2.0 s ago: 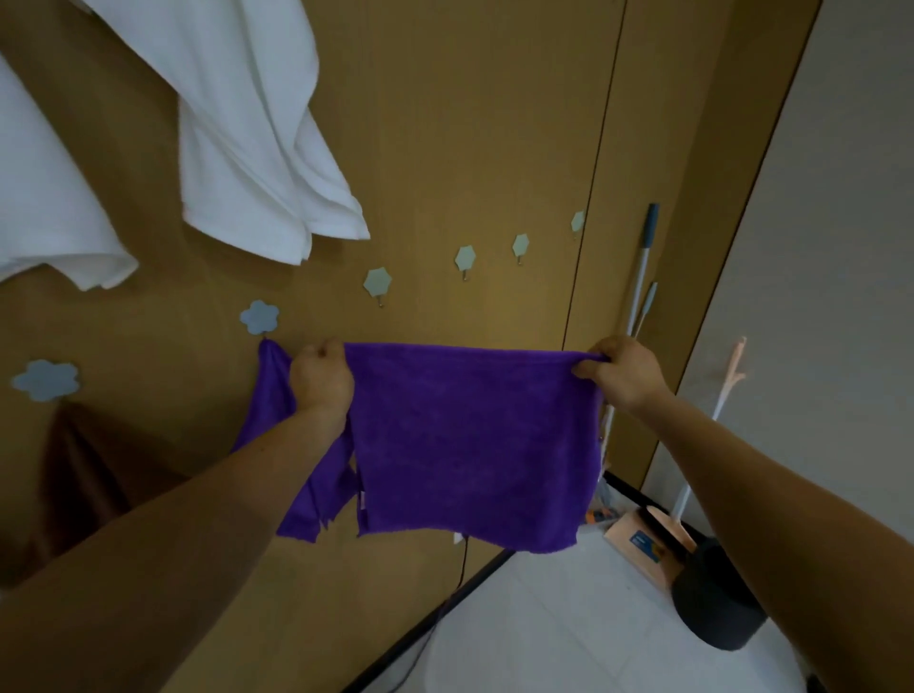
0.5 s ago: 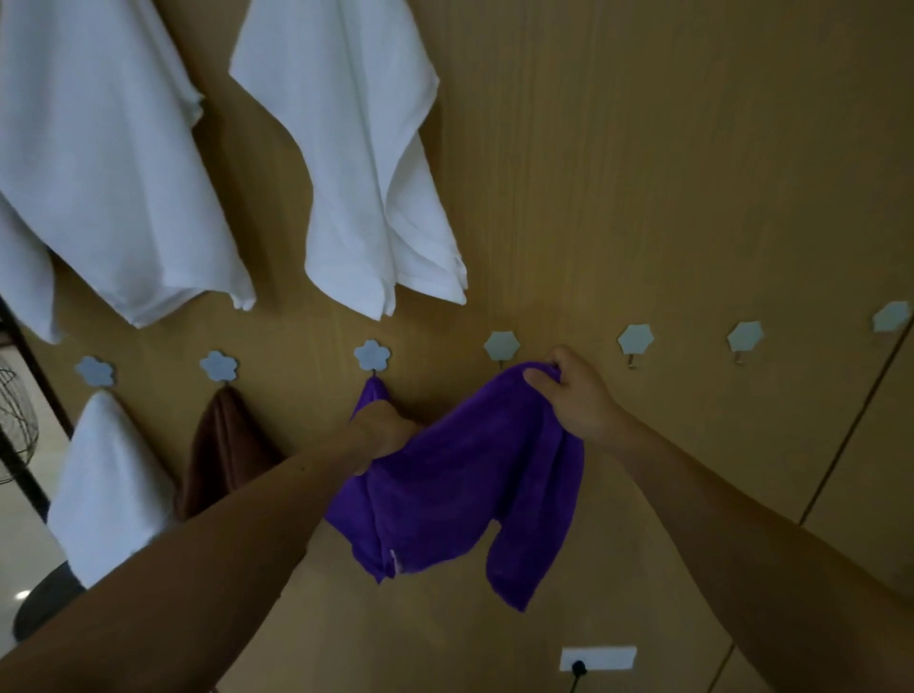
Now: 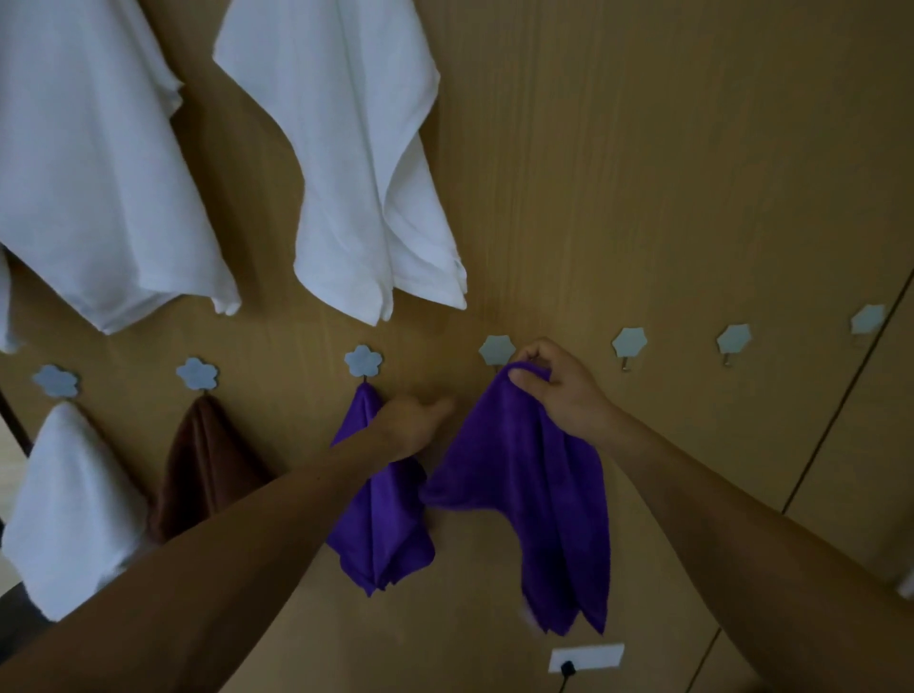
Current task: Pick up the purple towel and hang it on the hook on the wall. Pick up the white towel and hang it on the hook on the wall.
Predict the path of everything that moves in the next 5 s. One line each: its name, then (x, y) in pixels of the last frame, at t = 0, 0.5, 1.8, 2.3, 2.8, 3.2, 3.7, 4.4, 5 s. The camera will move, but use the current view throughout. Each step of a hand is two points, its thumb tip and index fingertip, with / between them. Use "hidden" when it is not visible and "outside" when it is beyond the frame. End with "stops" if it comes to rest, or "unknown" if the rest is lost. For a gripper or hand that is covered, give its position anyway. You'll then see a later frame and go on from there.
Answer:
purple towel: (536, 486) (502, 503) (500, 470) (507, 476) (502, 469) (470, 492) stops
left hand: (453, 399)/(441, 409) (461, 400)/(467, 410) (479, 408)/(479, 402) (475, 466)/(482, 453) (484, 539)/(463, 521) (518, 648)/(509, 613) outside unknown
right hand: (512, 369)/(512, 369) (526, 401)/(529, 399) (511, 408)/(503, 387) (520, 450)/(514, 435) (533, 491)/(553, 466) (578, 645)/(614, 620) unknown

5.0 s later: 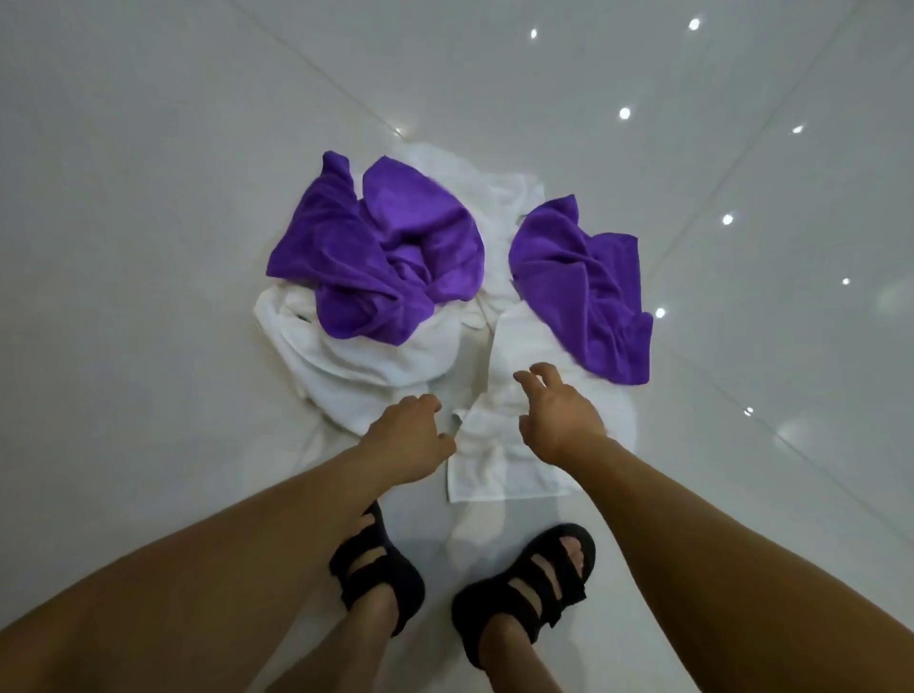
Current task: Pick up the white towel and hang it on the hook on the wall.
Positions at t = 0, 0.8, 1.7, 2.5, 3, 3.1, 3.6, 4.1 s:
white towel: (507, 426) (324, 363) hidden hidden hidden hidden hidden hidden
left hand: (452, 434)/(434, 396) (442, 440)/(450, 291) unknown
right hand: (530, 416)/(519, 370) (376, 314)/(444, 311) unknown

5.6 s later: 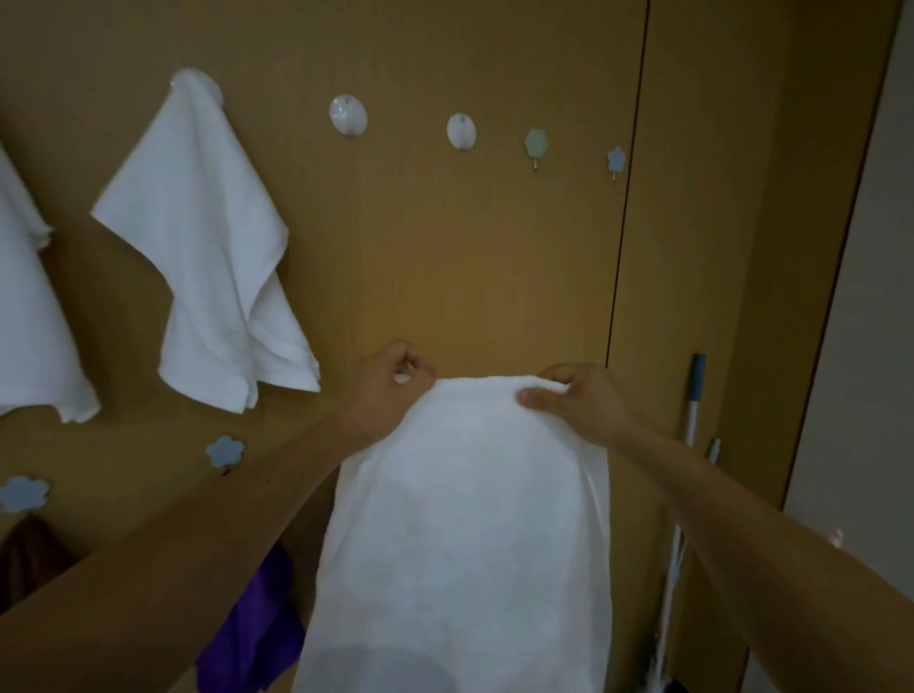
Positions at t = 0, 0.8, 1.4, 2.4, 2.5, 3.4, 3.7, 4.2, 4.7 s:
white towel: (468, 543) (398, 313) (365, 255) (350, 265) (347, 267) (372, 284) (366, 281) stops
left hand: (434, 368)/(430, 372) (347, 158)/(346, 175) (318, 83)/(305, 89) (355, 159)/(332, 146) (352, 170)/(335, 138) (364, 216)/(357, 192) (362, 161)/(336, 144) (355, 163)/(327, 147) (349, 202)/(337, 195)
right hand: (514, 394)/(528, 399) (407, 177)/(423, 192) (378, 90)/(383, 94) (367, 165)/(370, 153) (369, 173)/(373, 158) (393, 222)/(395, 240) (372, 181)/(385, 165) (398, 179)/(415, 190) (360, 211)/(376, 201)

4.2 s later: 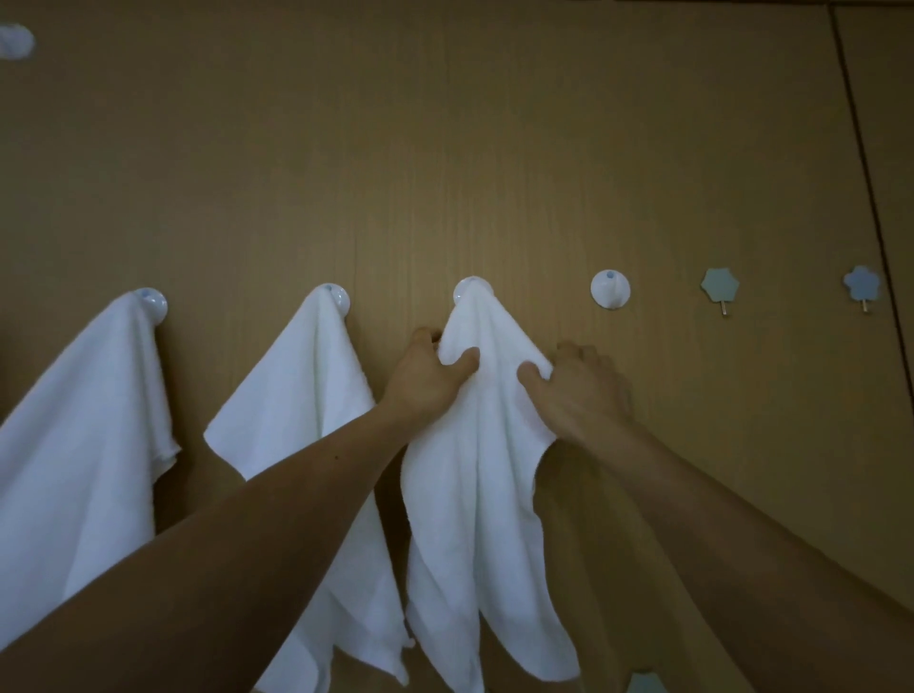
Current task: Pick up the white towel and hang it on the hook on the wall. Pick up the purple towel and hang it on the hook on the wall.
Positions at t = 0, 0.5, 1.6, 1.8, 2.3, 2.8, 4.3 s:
left hand: (475, 346)/(446, 331) (470, 391)/(458, 381) outside outside unknown
right hand: (529, 357)/(553, 364) (484, 399)/(504, 382) outside unknown

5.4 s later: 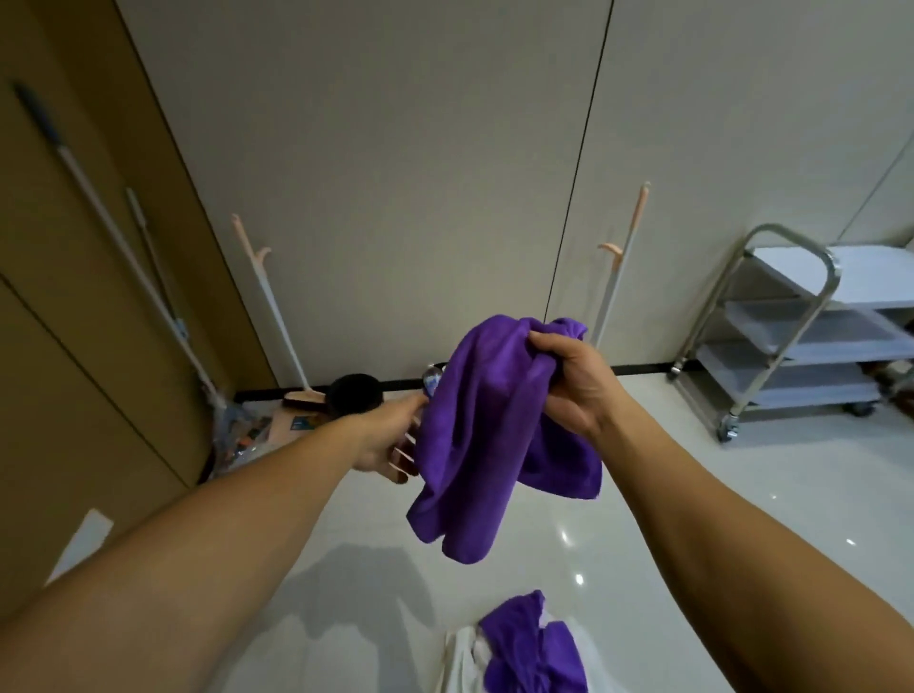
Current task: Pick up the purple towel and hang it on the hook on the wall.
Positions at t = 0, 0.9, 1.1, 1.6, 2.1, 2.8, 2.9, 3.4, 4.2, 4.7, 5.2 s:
purple towel: (497, 429) (411, 418) (386, 420) (366, 462) (250, 508) (11, 460) outside outside outside outside outside
left hand: (434, 396)/(438, 443) (264, 291)/(269, 295) (230, 295)/(247, 301) (159, 384)/(167, 387) (5, 459)/(1, 474) outside outside outside outside outside outside
right hand: (520, 343)/(503, 338) (542, 271)/(538, 285) (522, 299)/(514, 313) (477, 312)/(481, 326) (350, 339)/(381, 364) (158, 299)/(161, 295) (127, 294)/(140, 283) (84, 252)/(110, 256) outside outside outside

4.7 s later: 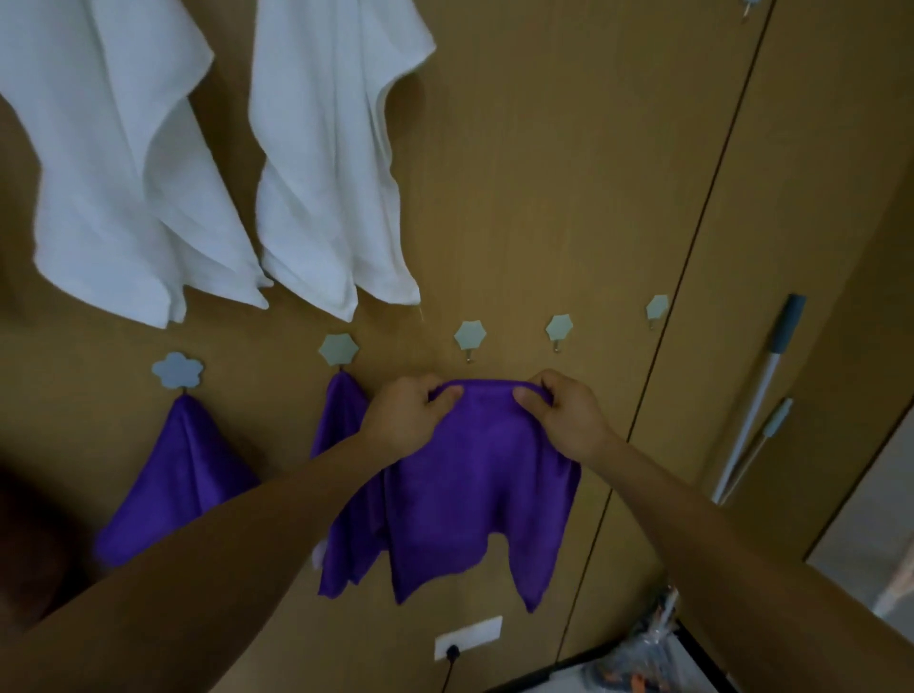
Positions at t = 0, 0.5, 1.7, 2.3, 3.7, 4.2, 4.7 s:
purple towel: (478, 479) (466, 431) (473, 459) (476, 474) (463, 440) (463, 440) hidden
left hand: (459, 385)/(451, 409) (438, 340)/(420, 341) (470, 402)/(461, 358) (434, 416)/(455, 406) (504, 505)/(507, 455) outside/(692, 625) outside
right hand: (517, 388)/(527, 404) (490, 332)/(497, 336) (472, 398)/(475, 362) (494, 410)/(483, 396) (564, 503)/(570, 449) outside unknown

